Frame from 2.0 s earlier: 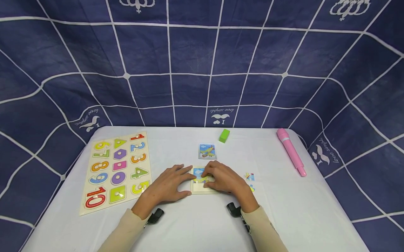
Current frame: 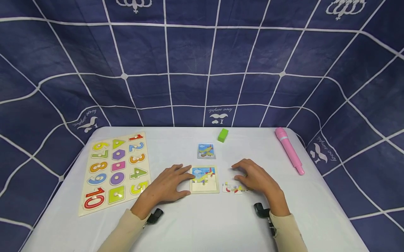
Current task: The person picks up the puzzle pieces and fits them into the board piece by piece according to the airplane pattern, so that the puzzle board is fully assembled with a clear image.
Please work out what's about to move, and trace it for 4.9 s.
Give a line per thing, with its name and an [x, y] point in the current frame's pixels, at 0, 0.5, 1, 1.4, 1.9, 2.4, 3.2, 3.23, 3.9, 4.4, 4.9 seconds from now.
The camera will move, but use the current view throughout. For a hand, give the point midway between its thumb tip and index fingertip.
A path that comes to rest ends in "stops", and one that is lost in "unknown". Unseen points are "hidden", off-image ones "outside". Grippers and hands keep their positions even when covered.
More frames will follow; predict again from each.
blue and yellow puzzle piece: [248, 175] [248, 175] [248, 175] [248, 175] [246, 174] [238, 173] [224, 175] [224, 175] [215, 178] stops
right hand: [233, 176] [241, 176] [248, 177] [249, 178] [247, 178] [239, 177] [223, 178] [222, 179] [213, 182] [209, 183] [209, 183]

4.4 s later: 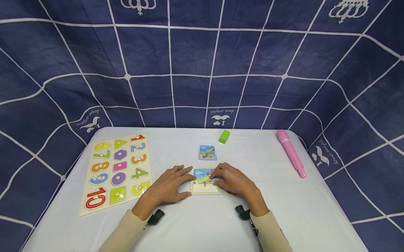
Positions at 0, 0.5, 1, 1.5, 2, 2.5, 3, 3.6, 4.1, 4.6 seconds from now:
white puzzle piece with red mark: [228, 190] [228, 190] [228, 190] [228, 190] [227, 188] [228, 188] [225, 187] [215, 187] [205, 188] [200, 188]
right hand: [210, 184] [210, 185] [215, 185] [226, 187] [226, 191] [225, 191] [223, 190] [212, 190] [202, 191] [198, 191]

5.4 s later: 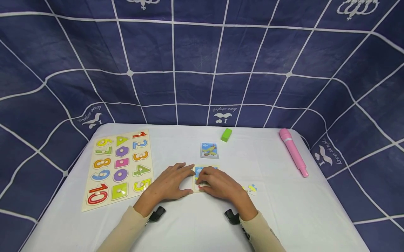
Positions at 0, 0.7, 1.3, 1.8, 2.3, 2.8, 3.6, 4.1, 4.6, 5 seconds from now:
red, yellow and white puzzle piece: hidden hidden hidden [240, 190] [240, 190] [240, 190] [239, 188] [231, 188] [218, 186] [210, 186]
right hand: [196, 190] [212, 186] [230, 186] [242, 188] [247, 192] [250, 193] [241, 193] [231, 191] [218, 190] [211, 191]

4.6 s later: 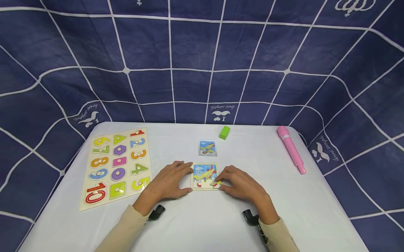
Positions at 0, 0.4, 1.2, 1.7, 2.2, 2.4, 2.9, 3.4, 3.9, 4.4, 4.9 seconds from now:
red, yellow and white puzzle piece: [217, 184] [209, 184] [205, 184] stops
right hand: [217, 188] [209, 189] [204, 188] [205, 188] [218, 186] [223, 186] [233, 186] [242, 188] [250, 189] [249, 189] [245, 189]

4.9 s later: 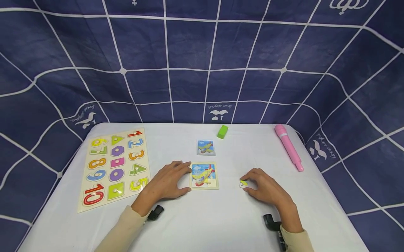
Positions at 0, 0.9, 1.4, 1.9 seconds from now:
white puzzle piece with yellow wingtip: [244, 183] [220, 182] [214, 182] [212, 183]
right hand: [243, 188] [218, 186] [212, 186] [210, 187]

